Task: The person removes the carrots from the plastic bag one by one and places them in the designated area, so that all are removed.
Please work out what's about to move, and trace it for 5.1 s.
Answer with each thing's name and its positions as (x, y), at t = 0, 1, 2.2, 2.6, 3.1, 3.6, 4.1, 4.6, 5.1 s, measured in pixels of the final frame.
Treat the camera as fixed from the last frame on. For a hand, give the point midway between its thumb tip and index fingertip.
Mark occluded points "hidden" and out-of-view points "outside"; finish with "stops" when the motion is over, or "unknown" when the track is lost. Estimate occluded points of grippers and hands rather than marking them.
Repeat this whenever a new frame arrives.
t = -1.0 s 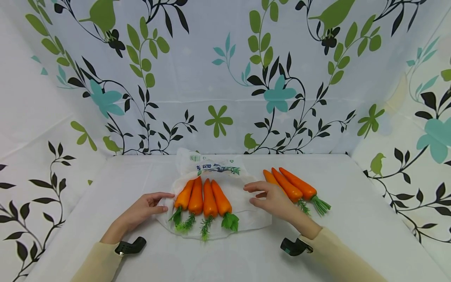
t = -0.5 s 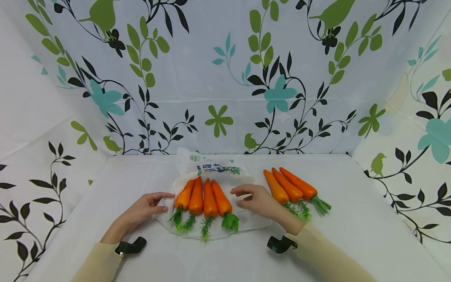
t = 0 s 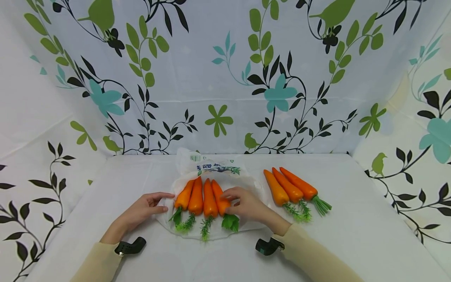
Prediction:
orange carrot with broad green leaves: (221, 201) (223, 200) (244, 192) (258, 192) (275, 193) (297, 187) (305, 182) (313, 182) (317, 181)
right hand: (219, 203) (218, 205) (244, 197) (259, 198) (280, 199) (298, 191) (309, 186) (315, 184) (316, 184)

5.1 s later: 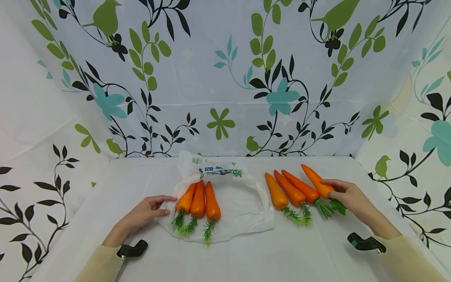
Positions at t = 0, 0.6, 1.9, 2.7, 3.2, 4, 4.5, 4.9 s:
right hand: (319, 187) (315, 189) (320, 187) (302, 184) (283, 190) (238, 205) (219, 206) (212, 206)

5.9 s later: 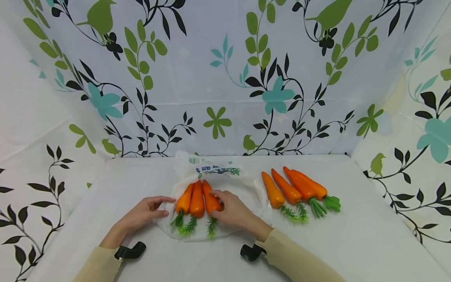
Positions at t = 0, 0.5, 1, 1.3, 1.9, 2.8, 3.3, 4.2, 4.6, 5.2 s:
orange carrot with feathery green sprig: (211, 201) (211, 200) (215, 200) (215, 200) (218, 195) (244, 190) (269, 181) (310, 173) (320, 174) (320, 180)
right hand: (207, 201) (208, 204) (210, 202) (210, 203) (214, 199) (245, 193) (273, 185) (311, 176) (319, 176) (322, 181)

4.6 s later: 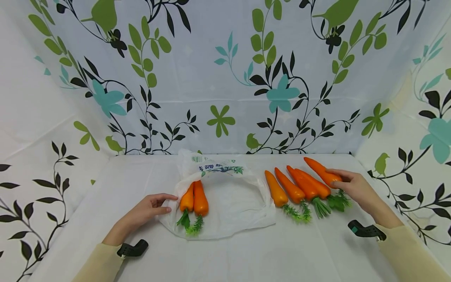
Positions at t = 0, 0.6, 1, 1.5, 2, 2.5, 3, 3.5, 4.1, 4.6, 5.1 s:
right hand: (323, 176) (326, 181) (325, 184) (328, 182) (331, 178) (317, 177) (292, 186) (264, 195) (230, 199) (205, 205) (196, 207)

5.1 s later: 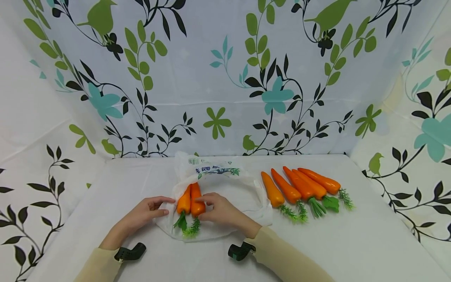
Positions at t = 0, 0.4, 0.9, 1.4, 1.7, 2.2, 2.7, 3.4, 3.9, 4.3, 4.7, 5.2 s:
orange carrot with light green sprig: (197, 201) (199, 200) (199, 200) (200, 201) (202, 200) (207, 200) (217, 194) (238, 193) (258, 193) (277, 191) (297, 187) (320, 177)
right hand: (193, 209) (193, 207) (194, 204) (193, 209) (197, 208) (203, 206) (215, 200) (238, 198) (261, 197) (281, 195) (299, 189) (321, 180)

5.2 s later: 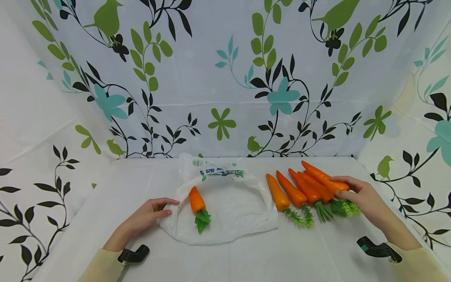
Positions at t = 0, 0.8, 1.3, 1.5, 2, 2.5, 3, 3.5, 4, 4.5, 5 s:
orange carrot with light green sprig: (327, 180) (347, 179) (342, 178) (340, 182) stops
right hand: (328, 183) (349, 180) (346, 179) (343, 182) (341, 186) (346, 184) (343, 181) (318, 185) (288, 190) (254, 193) (231, 197)

